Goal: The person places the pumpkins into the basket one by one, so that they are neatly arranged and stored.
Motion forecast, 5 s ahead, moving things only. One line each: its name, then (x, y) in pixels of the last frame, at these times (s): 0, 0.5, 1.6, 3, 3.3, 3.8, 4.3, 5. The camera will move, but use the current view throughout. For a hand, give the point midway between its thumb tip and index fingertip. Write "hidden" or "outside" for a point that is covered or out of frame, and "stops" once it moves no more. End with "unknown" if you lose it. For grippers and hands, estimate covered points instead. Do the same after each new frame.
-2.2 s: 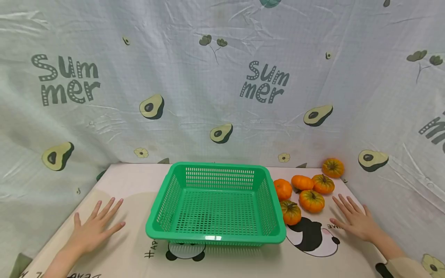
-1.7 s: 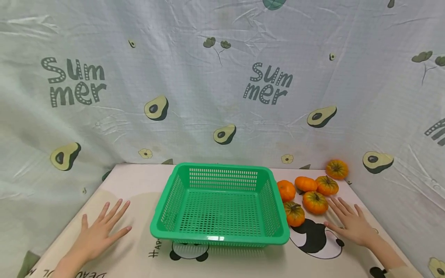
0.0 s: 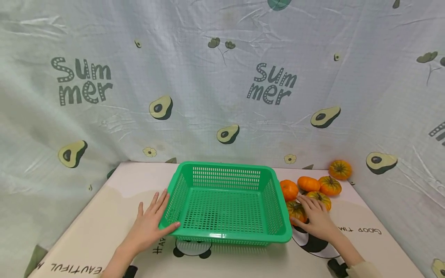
small orange pumpkin: (297, 212) (297, 212) (296, 211) (297, 195) (294, 190) (281, 184) (268, 182) (259, 184)
right hand: (289, 208) (286, 211) (285, 210) (286, 193) (283, 189) (271, 183) (258, 180) (247, 185)

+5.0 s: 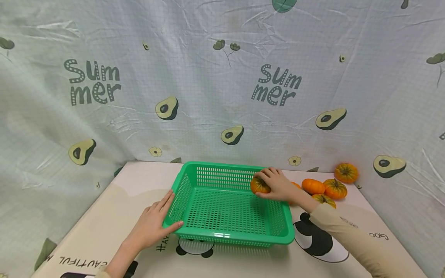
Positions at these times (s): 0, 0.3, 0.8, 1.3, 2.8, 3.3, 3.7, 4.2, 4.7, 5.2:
small orange pumpkin: (261, 185) (259, 186) (258, 188) (257, 196) stops
right hand: (250, 185) (247, 186) (247, 190) (248, 191) (316, 173) (339, 169) (345, 174) (340, 172) (337, 173) (344, 176)

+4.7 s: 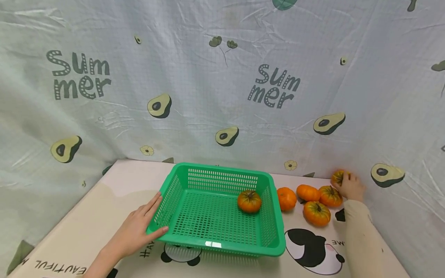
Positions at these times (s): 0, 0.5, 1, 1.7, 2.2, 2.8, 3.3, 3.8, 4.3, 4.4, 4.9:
small orange pumpkin: (341, 180) (343, 183) (349, 186) (350, 191) (352, 196) (353, 200) (341, 200) (325, 208) (303, 211) (299, 212) (286, 209)
right hand: (334, 179) (340, 183) (343, 187) (345, 192) (345, 197) (343, 199) (332, 198) (316, 204) (293, 207) (290, 207) (278, 203)

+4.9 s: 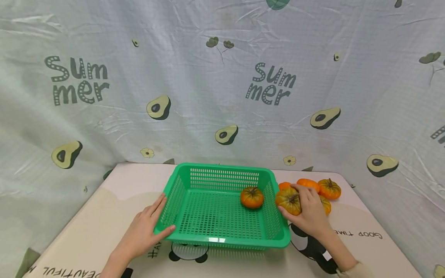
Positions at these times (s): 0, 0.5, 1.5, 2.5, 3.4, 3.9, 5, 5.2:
small orange pumpkin: (289, 202) (272, 201) (258, 209) (254, 219) stops
right hand: (281, 197) (262, 198) (247, 209) (247, 213) (259, 207) (275, 204) (287, 183) (286, 179)

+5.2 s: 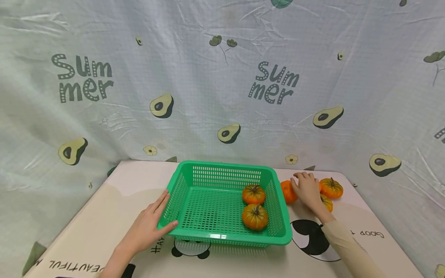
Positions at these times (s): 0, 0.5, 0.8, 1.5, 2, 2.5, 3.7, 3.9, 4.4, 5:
small orange pumpkin: (289, 192) (289, 193) (289, 194) (296, 201) (297, 203) (297, 203) (299, 204) (300, 203) stops
right hand: (288, 178) (282, 183) (281, 185) (287, 197) (287, 200) (286, 201) (289, 203) (290, 202) (293, 201) (293, 198)

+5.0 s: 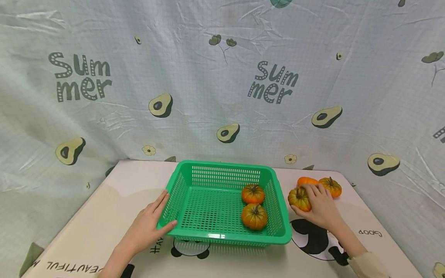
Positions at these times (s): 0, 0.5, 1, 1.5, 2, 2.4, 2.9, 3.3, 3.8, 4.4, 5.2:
small orange pumpkin: (300, 199) (290, 191) (271, 179) (250, 166) (238, 166) (235, 170) (231, 179) (230, 184) (230, 195) stops
right hand: (292, 197) (279, 189) (262, 177) (242, 162) (230, 162) (226, 167) (221, 176) (221, 182) (222, 186) (223, 192) (235, 191)

